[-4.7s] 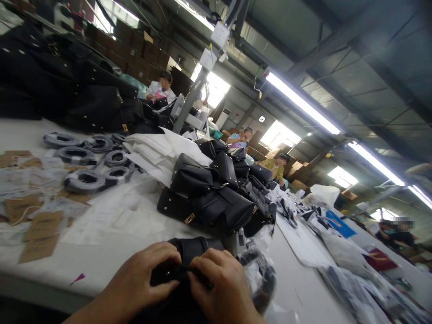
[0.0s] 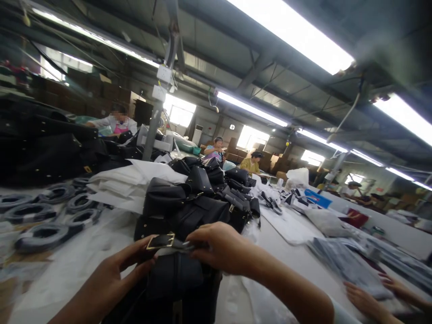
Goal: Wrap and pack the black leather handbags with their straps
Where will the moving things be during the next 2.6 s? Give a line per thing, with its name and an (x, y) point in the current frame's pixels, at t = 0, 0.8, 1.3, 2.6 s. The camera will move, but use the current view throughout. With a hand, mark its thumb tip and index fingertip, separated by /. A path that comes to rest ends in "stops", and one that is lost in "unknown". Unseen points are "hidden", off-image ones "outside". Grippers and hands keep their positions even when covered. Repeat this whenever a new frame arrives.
black leather handbag with wrapped handle: (174, 283) (171, 271) (173, 267) (186, 270)
left hand: (156, 258)/(158, 238) (159, 243)/(166, 218) (154, 229)/(160, 218) (163, 246)/(167, 231)
right hand: (191, 260)/(185, 248) (170, 249)/(170, 225) (181, 250)/(177, 207) (180, 235)/(180, 231)

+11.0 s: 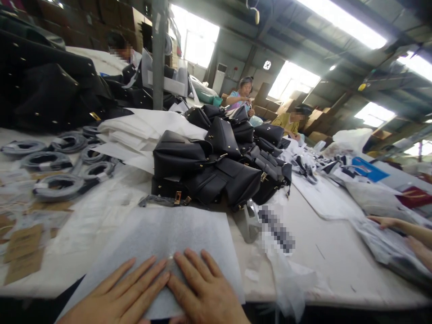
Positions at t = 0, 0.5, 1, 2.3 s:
black leather handbag with wrapped handle: (155, 286) (155, 286) (155, 286) (156, 306)
white foam wrapping sheet: (165, 263) (167, 266) (174, 239) (216, 200)
left hand: (147, 310)/(167, 284) outside/(162, 285) unknown
right hand: (165, 320)/(167, 277) outside/(169, 275) (217, 243)/(206, 230) (217, 236)/(208, 222)

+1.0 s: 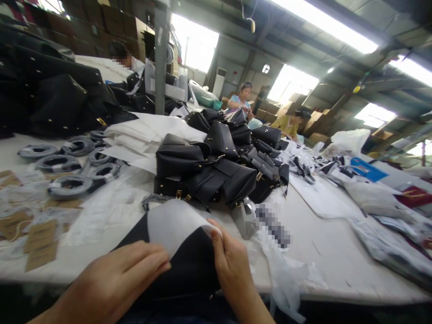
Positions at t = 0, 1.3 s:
black leather handbag with wrapped handle: (169, 261) (161, 277)
white foam wrapping sheet: (175, 229) (213, 195)

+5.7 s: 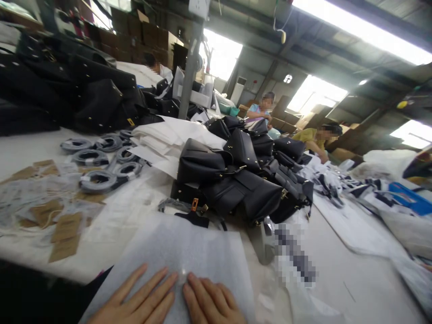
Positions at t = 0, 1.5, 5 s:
black leather handbag with wrapped handle: (172, 283) (172, 283) (186, 248)
white foam wrapping sheet: (177, 274) (177, 277) (186, 251)
right hand: (191, 313)/(181, 293) (178, 309)/(180, 291) (243, 261)/(257, 231)

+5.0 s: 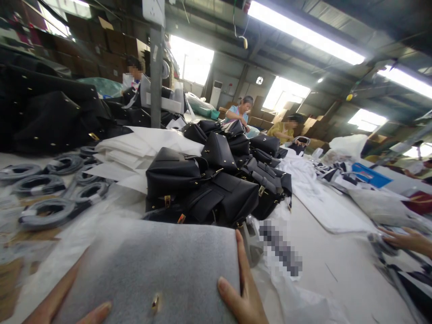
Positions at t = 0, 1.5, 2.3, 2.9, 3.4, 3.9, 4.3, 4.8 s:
black leather handbag with wrapped handle: (159, 274) (182, 249) (184, 273) (185, 252) (185, 256) (182, 259) (183, 257) (183, 266)
white foam wrapping sheet: (157, 279) (173, 285) (171, 322) (178, 290) (177, 296) (174, 310) (173, 316) (173, 314)
right hand: (220, 275)/(236, 236) (230, 276)/(255, 244) (210, 315)/(192, 299) (190, 287)/(195, 246) (193, 278)/(200, 254) (190, 282)/(191, 255) (188, 273)/(190, 269) (185, 277)/(191, 247)

